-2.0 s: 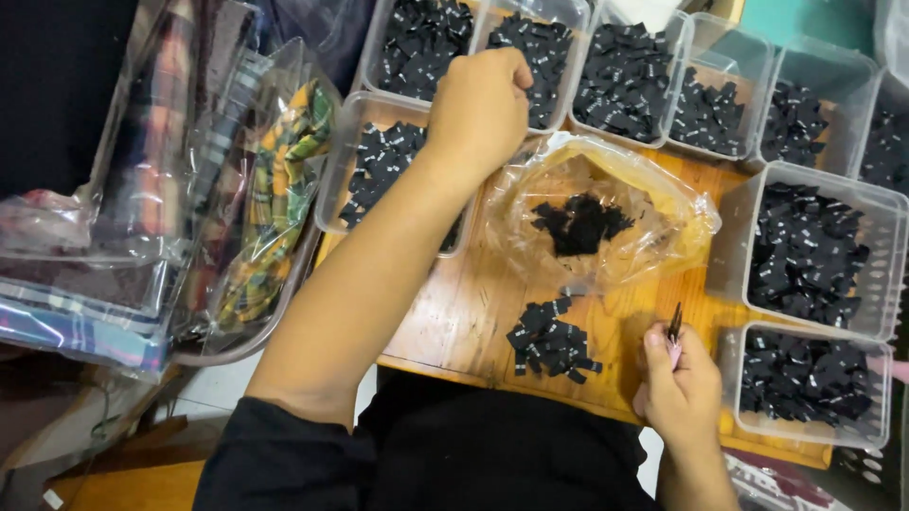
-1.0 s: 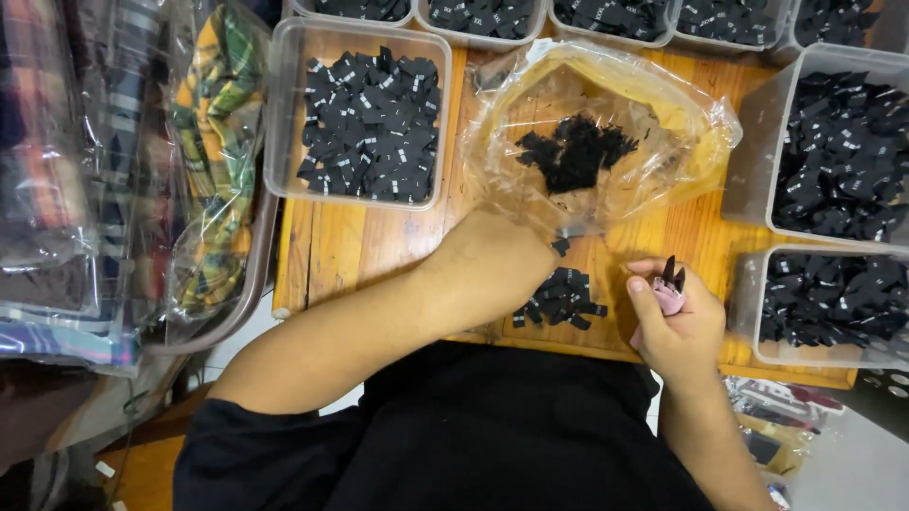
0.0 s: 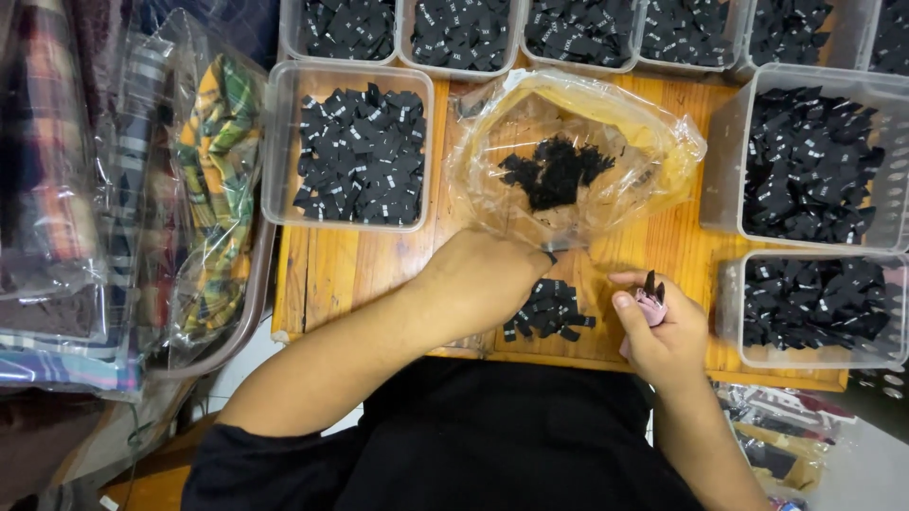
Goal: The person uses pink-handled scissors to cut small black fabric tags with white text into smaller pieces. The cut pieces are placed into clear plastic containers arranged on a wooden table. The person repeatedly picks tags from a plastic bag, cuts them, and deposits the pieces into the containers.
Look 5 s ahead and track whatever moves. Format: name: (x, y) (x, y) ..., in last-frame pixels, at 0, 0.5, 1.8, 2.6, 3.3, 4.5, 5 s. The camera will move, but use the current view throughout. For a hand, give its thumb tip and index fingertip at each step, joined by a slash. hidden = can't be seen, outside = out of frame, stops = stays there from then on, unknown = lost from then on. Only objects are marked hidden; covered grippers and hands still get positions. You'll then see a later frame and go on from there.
pink-handled thread snips: (650, 302) (648, 303) (639, 282) (647, 235) (663, 247) (651, 246) (695, 254)
small black fabric tag: (551, 258) (550, 260) (581, 263) hidden hidden hidden hidden
left hand: (536, 273)/(525, 284) (533, 276)/(519, 287) (569, 273)/(584, 253) (574, 218)/(566, 212) (634, 277)/(636, 247) (615, 259)/(628, 248) (542, 223)/(596, 202)
right hand: (615, 296)/(612, 284) (614, 296)/(609, 283) (595, 277)/(595, 272) (637, 234)/(610, 206) (658, 247)/(608, 239) (647, 237)/(606, 239) (669, 249)/(666, 197)

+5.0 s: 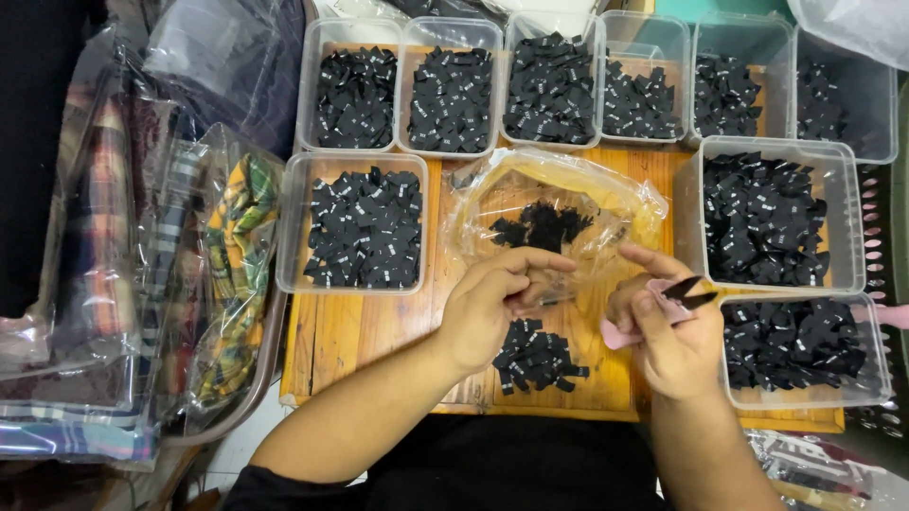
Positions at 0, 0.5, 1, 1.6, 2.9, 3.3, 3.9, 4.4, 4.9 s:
pink-handled thread snips: (662, 301) (664, 327) (622, 304) (582, 316) (603, 320) (602, 317) (634, 296) (642, 296) (631, 306)
small black fabric tag: hidden hidden hidden hidden hidden hidden (536, 279) (574, 285) (576, 282)
left hand: (524, 280)/(571, 259) (510, 287)/(549, 230) (534, 280)/(565, 269) (583, 306)/(582, 304) (598, 319)/(592, 312) (594, 320)/(595, 302) (548, 286)/(573, 224) (565, 291)/(578, 269) (566, 280)/(567, 279)
right hand: (638, 297)/(631, 252) (644, 321)/(618, 316) (609, 316)/(592, 321) (571, 336)/(575, 340) (579, 338)/(564, 272) (583, 326)/(562, 290) (604, 289)/(592, 293) (596, 289)/(595, 281) (585, 283)/(582, 273)

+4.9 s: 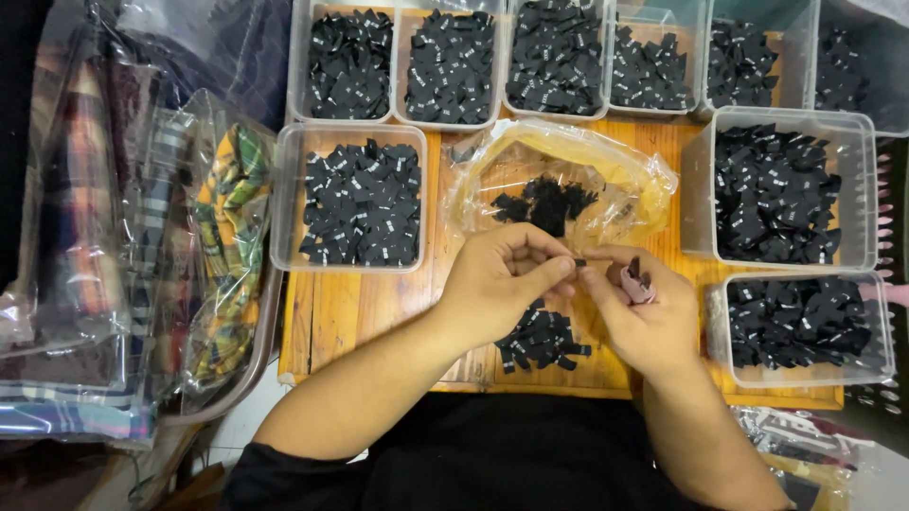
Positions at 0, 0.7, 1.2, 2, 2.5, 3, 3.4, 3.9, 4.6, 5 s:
pink-handled thread snips: (636, 285) (646, 283) (608, 285) (595, 286) (593, 283) (589, 283) (585, 280) (581, 272) stops
small black fabric tag: (579, 261) (585, 266) (571, 256) (575, 255) (574, 259) (572, 258) (571, 255) (568, 250) stops
left hand: (570, 259)/(571, 258) (583, 265)/(592, 245) (563, 258)/(569, 248) (569, 257)/(571, 249) (572, 263)/(573, 257) (569, 261)/(571, 255) (567, 256)/(569, 253) (565, 250)/(570, 246) stops
right hand: (589, 262)/(587, 252) (594, 269)/(594, 264) (623, 282)/(577, 280) (597, 294)/(575, 295) (600, 288)/(581, 294) (599, 287)/(580, 300) (597, 281)/(579, 294) (593, 275)/(576, 296) (591, 269)/(580, 299) (595, 266)/(582, 308)

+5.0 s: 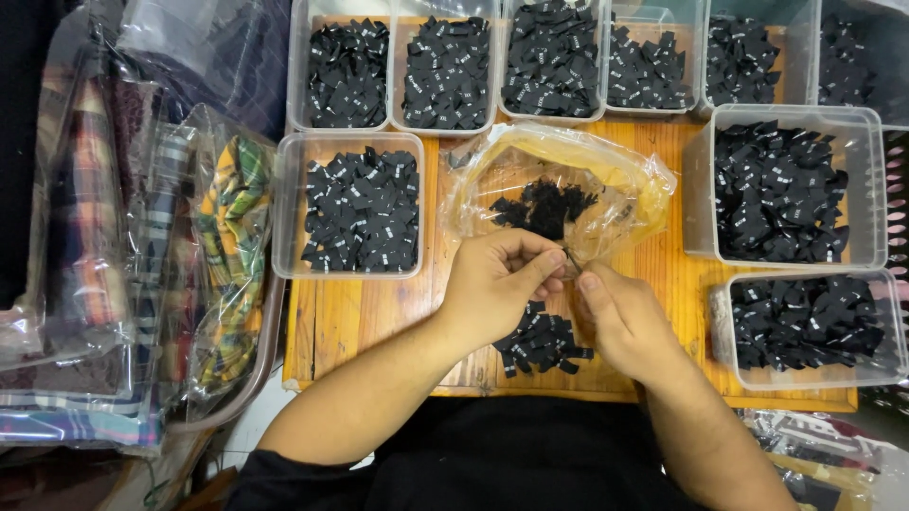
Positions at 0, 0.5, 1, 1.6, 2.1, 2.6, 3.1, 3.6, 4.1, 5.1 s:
pink-handled thread snips: (581, 274) (581, 277) (589, 277) (584, 281) (584, 279) (584, 278) (585, 278) (612, 271) (616, 271) (618, 288)
small black fabric tag: (564, 251) (565, 257) (567, 256) (570, 257) (567, 256) (568, 255) (568, 255) (555, 247) (549, 239) (571, 270)
left hand: (561, 252)/(566, 251) (560, 260)/(565, 257) (560, 258)/(565, 255) (568, 262)/(571, 256) (566, 258)/(569, 255) (565, 259)/(568, 255) (566, 260)/(568, 255) (548, 248)/(555, 239) (546, 246)/(545, 233) (576, 272)/(571, 257)
right hand: (594, 271)/(583, 312) (594, 274)/(580, 306) (604, 272)/(580, 309) (598, 283)/(582, 302) (595, 279)/(578, 300) (597, 274)/(580, 300) (599, 274)/(580, 300) (626, 277)/(594, 297) (629, 275)/(589, 293) (566, 284)/(574, 272)

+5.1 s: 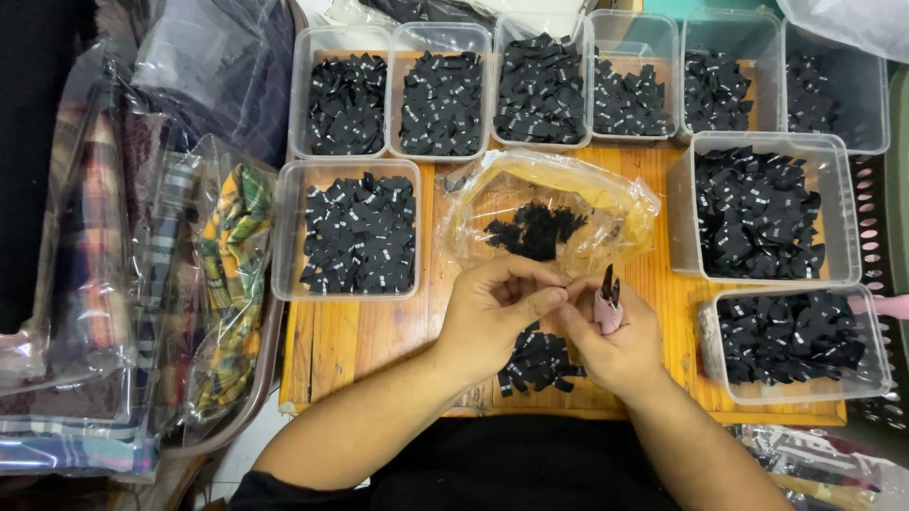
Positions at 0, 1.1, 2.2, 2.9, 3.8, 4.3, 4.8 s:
pink-handled thread snips: (608, 305) (616, 299) (607, 302) (638, 305) (647, 317) (648, 319) (643, 310)
left hand: (567, 291)/(562, 276) (555, 289)/(551, 275) (557, 293)/(561, 281) (570, 289)/(578, 277) (784, 87)/(803, 97) (808, 83)/(829, 99) (604, 217)/(590, 141)
right hand: (559, 302)/(566, 290) (569, 310)/(570, 297) (612, 306)/(574, 302) (614, 309)/(599, 302) (648, 324)/(622, 307) (651, 327)/(620, 321) (647, 321)/(616, 313)

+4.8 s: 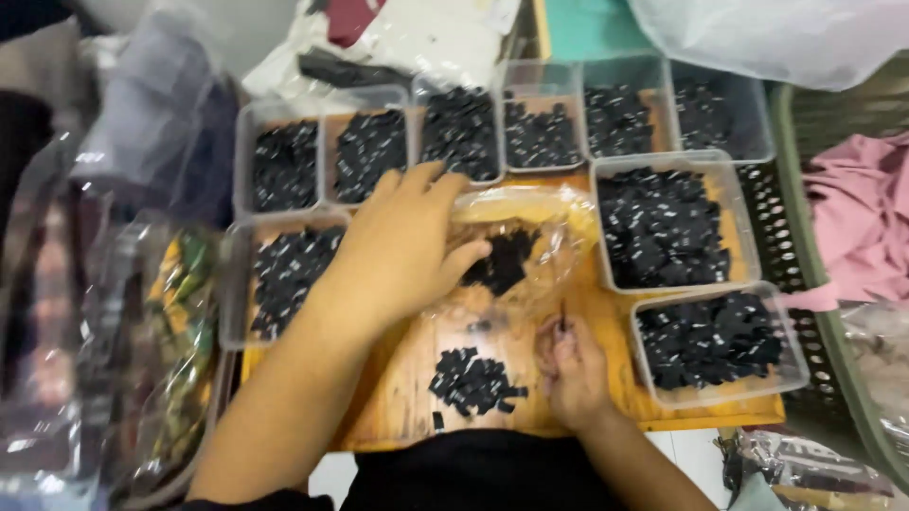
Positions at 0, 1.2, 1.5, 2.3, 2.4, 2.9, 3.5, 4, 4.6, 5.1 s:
pink-handled thread snips: (564, 329) (543, 334) (540, 337) (513, 326) (512, 326) (510, 327) (528, 329) (529, 333) (504, 354) (504, 353)
small black fabric tag: (438, 420) (405, 451) (421, 424) (464, 352) (470, 343) (465, 320) (465, 333) (482, 331) (463, 336) (467, 336)
left hand: (489, 247)/(470, 181) (398, 454)/(412, 442) (409, 410)/(414, 410) (440, 339)/(446, 336) (440, 340)/(446, 335) (446, 336)/(436, 302) (452, 349)/(427, 298) (458, 338)/(456, 319) (446, 341)/(451, 330) (448, 338)/(454, 327)
right hand: (565, 339)/(542, 334) (515, 338)/(519, 309) (519, 339)/(517, 313) (491, 339)/(479, 335) (484, 343)/(476, 336) (474, 335)/(469, 330) (491, 338)/(484, 328) (489, 333)/(479, 327) (499, 368)/(500, 370) (504, 358)/(498, 357)

